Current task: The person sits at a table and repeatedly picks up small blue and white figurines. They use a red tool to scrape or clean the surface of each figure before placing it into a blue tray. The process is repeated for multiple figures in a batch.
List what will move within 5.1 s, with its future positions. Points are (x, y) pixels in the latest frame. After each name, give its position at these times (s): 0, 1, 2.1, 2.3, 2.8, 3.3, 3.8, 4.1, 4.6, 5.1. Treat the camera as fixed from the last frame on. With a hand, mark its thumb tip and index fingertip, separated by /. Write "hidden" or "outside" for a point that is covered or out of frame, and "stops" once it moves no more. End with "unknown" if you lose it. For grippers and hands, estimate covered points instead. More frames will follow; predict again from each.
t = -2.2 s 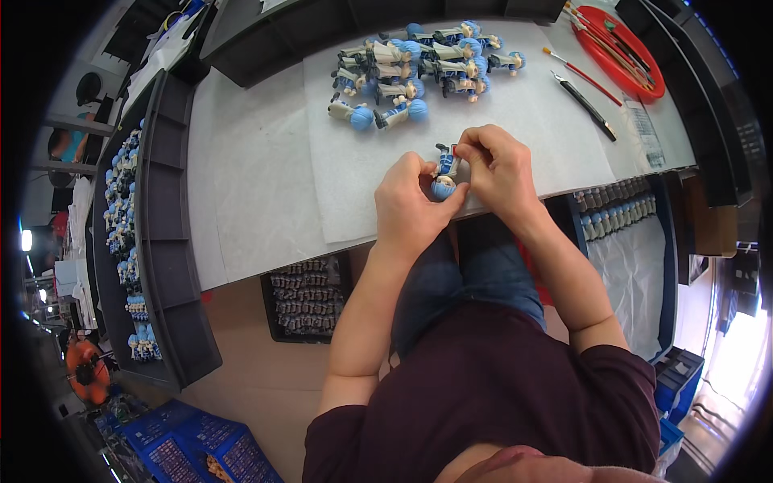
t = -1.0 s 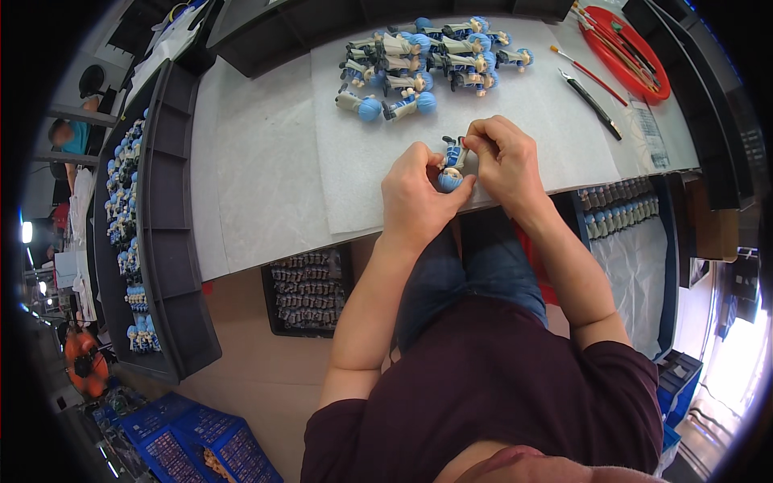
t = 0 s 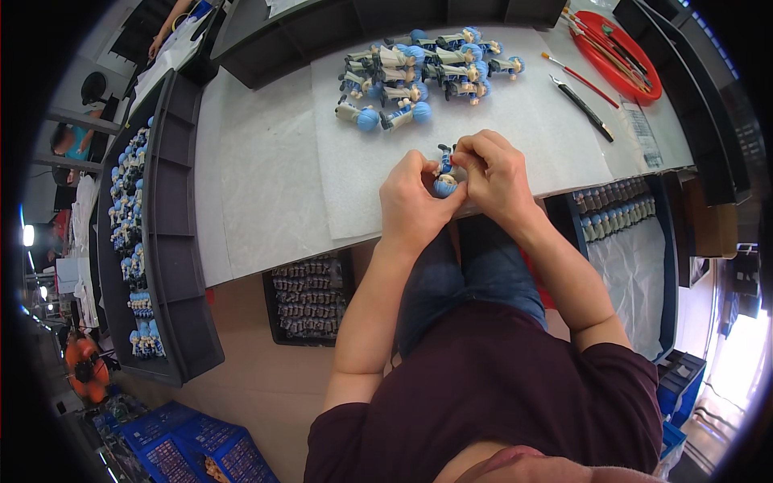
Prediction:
blue-haired figurine: (446, 173) (448, 173) (448, 174) (449, 173) (450, 172) (448, 164) (449, 162) (438, 157) (427, 178) (423, 198)
left hand: (466, 186)/(432, 177) (468, 185)/(434, 176) (466, 186)/(435, 177) (468, 186)/(435, 177) (467, 185)/(436, 174) (457, 182)/(437, 155) (451, 179)/(425, 136) (438, 171)/(422, 134) (420, 192)/(412, 164) (419, 206)/(407, 190)
right hand: (461, 158)/(462, 154) (467, 152)/(467, 149) (465, 151)/(464, 148) (469, 144)/(469, 142) (471, 145)/(472, 143) (545, 82)/(558, 73) (527, 220)/(538, 199) (466, 249)/(468, 246) (438, 266)/(435, 253) (447, 270)/(445, 259)

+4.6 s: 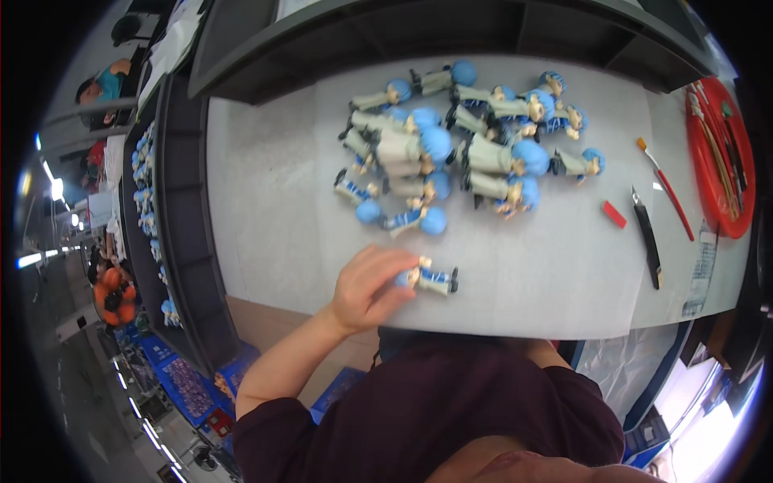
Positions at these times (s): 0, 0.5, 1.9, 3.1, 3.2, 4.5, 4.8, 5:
blue-haired figurine: (426, 279) (419, 292) (435, 273) (453, 295) (453, 294) hidden hidden (456, 297)
black craft knife: (647, 238) (647, 238) (647, 238) (528, 306) (527, 304) (526, 310) stops
left hand: (415, 291)/(413, 260) (409, 307)/(407, 275) (422, 272)/(426, 252) (475, 312)/(440, 296) (474, 313)/(441, 295) unknown
right hand: (451, 280)/(454, 263) (457, 290)/(461, 273) (558, 289)/(565, 270) (475, 289)/(484, 281) stops

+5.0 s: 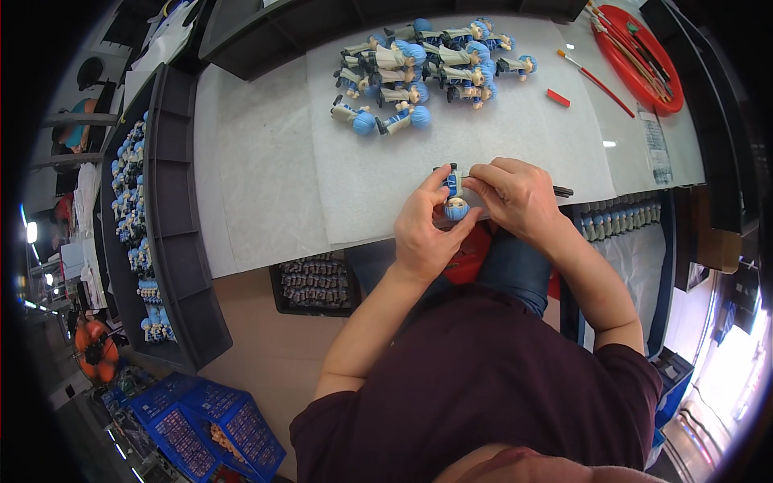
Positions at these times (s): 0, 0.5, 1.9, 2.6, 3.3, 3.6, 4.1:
blue-haired figurine: (454, 194) (455, 194) (455, 194) (462, 179) stops
small red sanding pad: (558, 98) (558, 98) (558, 98) (553, 96) (501, 147) (486, 150) (478, 152)
black craft knife: (521, 185) (521, 186) (522, 187) (606, 113) stops
left hand: (478, 211)/(444, 192) (478, 211)/(444, 193) (477, 209)/(444, 193) (482, 199)/(458, 179) (488, 198)/(462, 184) stops
right hand: (469, 183)/(478, 178) (469, 184)/(478, 179) (470, 182)/(479, 177) (561, 98)/(560, 86) (513, 141)/(496, 139) (488, 156)/(486, 144) (480, 156)/(480, 142)

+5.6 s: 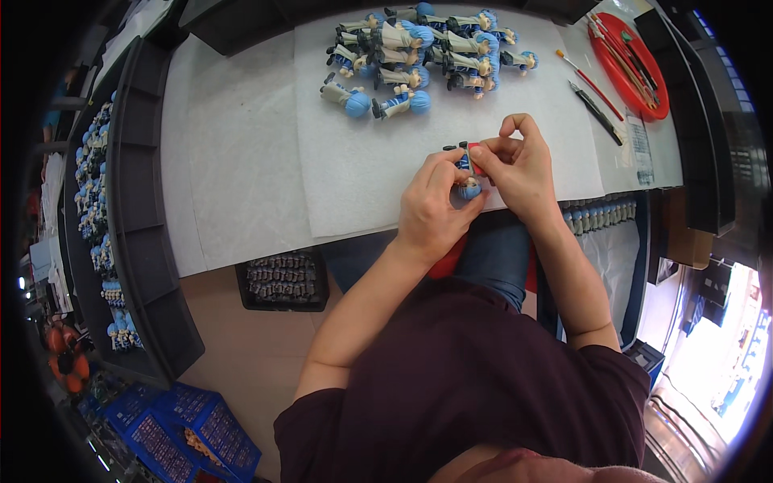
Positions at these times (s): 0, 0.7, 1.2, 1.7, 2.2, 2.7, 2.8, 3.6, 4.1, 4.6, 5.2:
blue-haired figurine: (465, 171) (469, 174) (472, 176) (462, 173) (448, 170) (454, 180) (456, 181) (455, 187) (599, 251) (560, 251) (570, 254)
small red sanding pad: (476, 158) (474, 152) (540, 103) (544, 97) stops
left hand: (486, 193)/(466, 177) (483, 194)/(463, 178) (477, 197)/(459, 174) (447, 175)/(444, 154) (417, 152)/(430, 139) (432, 184)/(425, 129) (434, 189)/(426, 125) (450, 180)/(434, 166) (411, 149)/(403, 141) (414, 147)/(406, 137) (444, 158)/(443, 149)
right hand: (475, 147)/(500, 132) (472, 147)/(499, 136) (537, 96)/(557, 98) (483, 164)/(469, 154) (467, 189)/(470, 169) (466, 194)/(486, 153) (470, 193)/(494, 156) (471, 216)/(487, 194) (586, 257)/(591, 251) (554, 257)/(555, 251) (604, 237)/(610, 231)

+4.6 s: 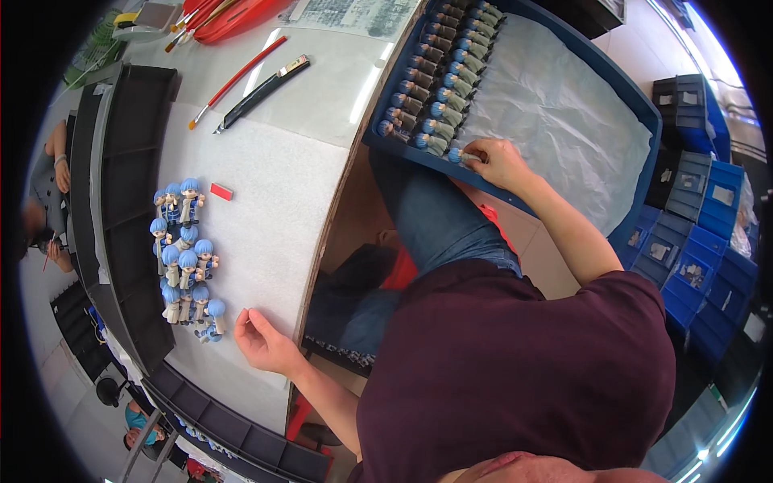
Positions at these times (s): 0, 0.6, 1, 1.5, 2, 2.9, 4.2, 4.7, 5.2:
blue-haired figurine: (172, 266) (172, 266) (172, 266) (178, 273) (257, 289) (270, 273) (283, 284) stops
small red sanding pad: (221, 191) (221, 191) (221, 191) (221, 191) (221, 191) (233, 215) (269, 276) (264, 284) (263, 285)
left hand: (250, 313)/(245, 310) (262, 301)/(254, 301) (231, 329)/(220, 330) (185, 294)/(165, 287) (275, 310)/(241, 314) (272, 296)/(252, 288) (282, 303)/(262, 301) stops
right hand: (470, 163)/(469, 151) (470, 104)/(468, 89) (259, 261)/(231, 261) (259, 281)/(242, 274) (242, 296)/(234, 278) (224, 220)/(228, 205) (263, 273)/(248, 268) (260, 280)/(247, 277) (265, 282)/(250, 285)

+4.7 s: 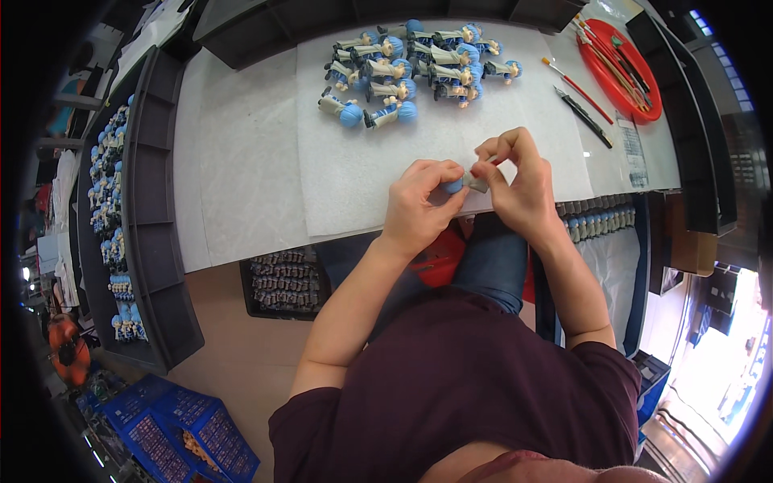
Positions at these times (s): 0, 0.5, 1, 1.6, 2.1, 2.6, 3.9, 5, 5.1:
small red sanding pad: (482, 165) (489, 166) (485, 172) (492, 165) (491, 164) (492, 164) (506, 156) stops
right hand: (479, 160)/(494, 149) (483, 166)/(496, 156) (491, 164)/(500, 159) (494, 156)/(505, 148) (492, 164)/(503, 159) (495, 157)/(508, 155) (512, 151)/(531, 149) stops

